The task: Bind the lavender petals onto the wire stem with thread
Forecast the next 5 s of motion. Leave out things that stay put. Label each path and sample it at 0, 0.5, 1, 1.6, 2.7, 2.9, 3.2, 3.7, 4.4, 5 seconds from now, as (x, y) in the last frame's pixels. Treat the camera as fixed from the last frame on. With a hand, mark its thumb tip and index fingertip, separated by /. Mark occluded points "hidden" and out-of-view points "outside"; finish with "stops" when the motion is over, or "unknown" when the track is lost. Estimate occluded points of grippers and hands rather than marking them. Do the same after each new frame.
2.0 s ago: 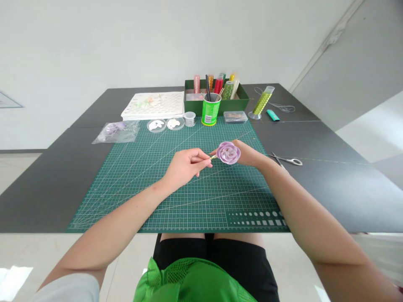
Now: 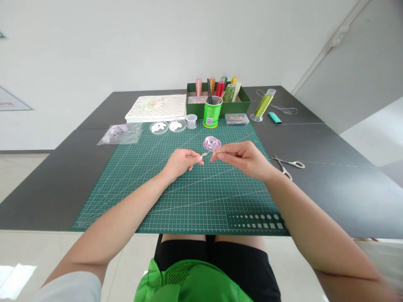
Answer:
lavender flower on a stem: (212, 144) (234, 182) (233, 165) (204, 129) (210, 140) (219, 154) (227, 165) (235, 183) (222, 148) (205, 132)
thin green thread: (210, 159) (214, 166) (213, 160) (209, 148) (212, 160) (212, 163) (214, 165) (214, 168) (210, 156) (210, 144)
left hand: (204, 158)/(202, 161) (215, 185)/(215, 188) (216, 171)/(215, 174) (200, 146)/(199, 148) (199, 152)/(199, 155) (205, 164)/(206, 167) (210, 174)/(211, 178) (215, 183)/(216, 186) (206, 155)/(207, 157) (201, 148)/(201, 147)
right hand: (216, 156)/(209, 163) (216, 150)/(209, 154) (214, 152)/(210, 156) (219, 154)/(216, 157) (226, 168)/(219, 169) (222, 166)/(213, 165) (220, 159)/(212, 160) (217, 157)/(210, 157) (215, 162)/(212, 163) (223, 138)/(217, 148)

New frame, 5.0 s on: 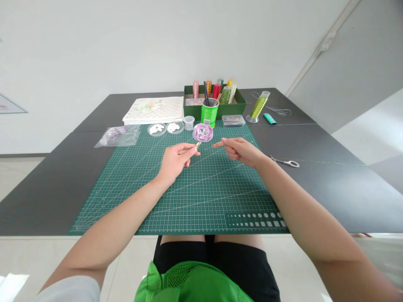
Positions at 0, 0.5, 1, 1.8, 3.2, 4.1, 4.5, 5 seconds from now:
lavender flower on a stem: (203, 133) (207, 138) (201, 134) (228, 179) (201, 130) (205, 139) (224, 168) (235, 187)
thin green thread: (207, 145) (204, 150) (201, 151) (211, 161) (204, 150) (209, 158) (214, 160) (212, 164)
left hand: (198, 148)/(199, 148) (204, 153)/(204, 153) (197, 149)/(197, 148) (209, 178)/(210, 180) (196, 149)/(198, 149) (193, 149)/(194, 150) (206, 170)/(208, 173) (214, 184)/(215, 187)
right hand: (220, 139)/(215, 149) (204, 152)/(194, 152) (208, 154)/(201, 157) (216, 149)/(208, 150) (212, 154)/(206, 156) (224, 164)/(219, 169) (224, 152)/(217, 157) (212, 150)/(206, 151)

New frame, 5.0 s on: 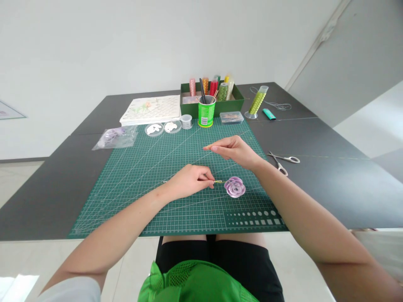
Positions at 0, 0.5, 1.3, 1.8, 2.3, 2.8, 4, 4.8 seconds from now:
lavender flower on a stem: (234, 186) (231, 169) (200, 131) (195, 129) (197, 130) (200, 134) (233, 183) (209, 139)
thin green thread: (210, 164) (210, 158) (204, 150) (203, 151) (218, 145) (204, 148) (210, 165) (206, 155)
left hand: (213, 184)/(213, 186) (210, 170)/(210, 173) (192, 147)/(194, 143) (190, 145)/(192, 143) (195, 148)/(196, 147) (195, 149)/(197, 147) (211, 183)/(214, 187) (200, 153)/(198, 157)
right hand: (209, 149)/(203, 150) (209, 152)/(206, 155) (213, 155)/(209, 157) (213, 156)/(210, 160) (232, 130)/(235, 118) (202, 154)/(197, 151) (210, 150)/(203, 153) (210, 159)/(207, 162)

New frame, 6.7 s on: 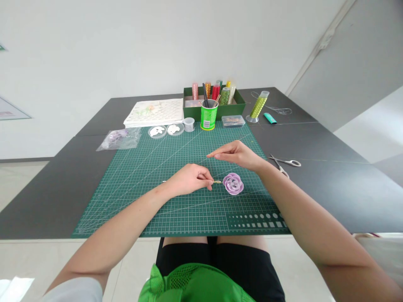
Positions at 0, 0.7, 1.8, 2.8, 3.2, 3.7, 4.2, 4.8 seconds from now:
lavender flower on a stem: (232, 184) (218, 149) (203, 137) (223, 174) (234, 187) (226, 158) (193, 127) (199, 135)
thin green thread: (212, 168) hidden (201, 152) (211, 164) (213, 165) (211, 158) (202, 150) (203, 157)
left hand: (213, 183)/(213, 187) (203, 157)/(203, 157) (199, 151)/(201, 150) (205, 174)/(205, 177) (215, 188)/(214, 192) (210, 165)/(207, 169) (189, 143)/(188, 147) (190, 148)/(189, 152)

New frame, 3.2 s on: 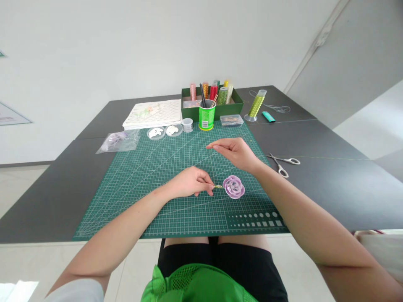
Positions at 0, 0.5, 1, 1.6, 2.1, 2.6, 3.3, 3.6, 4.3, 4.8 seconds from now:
lavender flower on a stem: (233, 187) (223, 158) (190, 128) (197, 136) (223, 175) (233, 185) (209, 140) (199, 133) stops
thin green thread: (212, 165) (210, 158) (201, 150) (201, 157) (208, 166) (209, 167) (204, 155) (203, 148) (199, 151) (198, 154)
left hand: (214, 188)/(213, 192) (208, 165)/(206, 169) (187, 143)/(187, 147) (188, 148)/(188, 152) (205, 176)/(206, 179) (212, 183)/(212, 186) (198, 153)/(198, 150) (194, 148)/(196, 147) (196, 150)/(198, 148) (193, 150)/(194, 150)
right hand: (212, 147)/(205, 150) (212, 155)/(210, 160) (214, 156)/(210, 161) (215, 163)/(211, 169) (214, 157)/(208, 160) (210, 155)/(204, 157) (211, 159)/(208, 163) (216, 148)/(212, 152) (200, 156)/(193, 154) (206, 155)/(200, 161)

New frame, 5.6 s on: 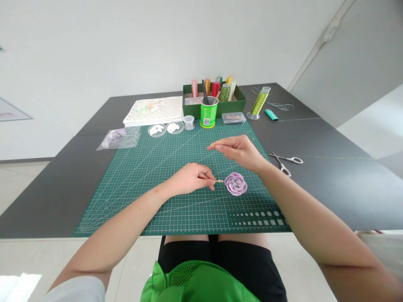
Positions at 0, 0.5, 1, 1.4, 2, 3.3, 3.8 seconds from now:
lavender flower on a stem: (235, 184) (226, 153) (198, 128) (187, 124) (223, 167) (218, 145) (204, 135)
thin green thread: (213, 164) (211, 155) (205, 146) (202, 147) (212, 159) hidden (209, 147)
left hand: (216, 183)/(214, 186) (210, 163)/(209, 166) (193, 143)/(193, 148) (183, 139)/(184, 143) (205, 168)/(206, 172) (203, 153)/(202, 154) (198, 150)/(199, 150)
right hand: (213, 147)/(208, 151) (210, 152)/(207, 155) (216, 151)/(212, 155) (219, 155)/(216, 159) (223, 151)/(213, 155) unknown

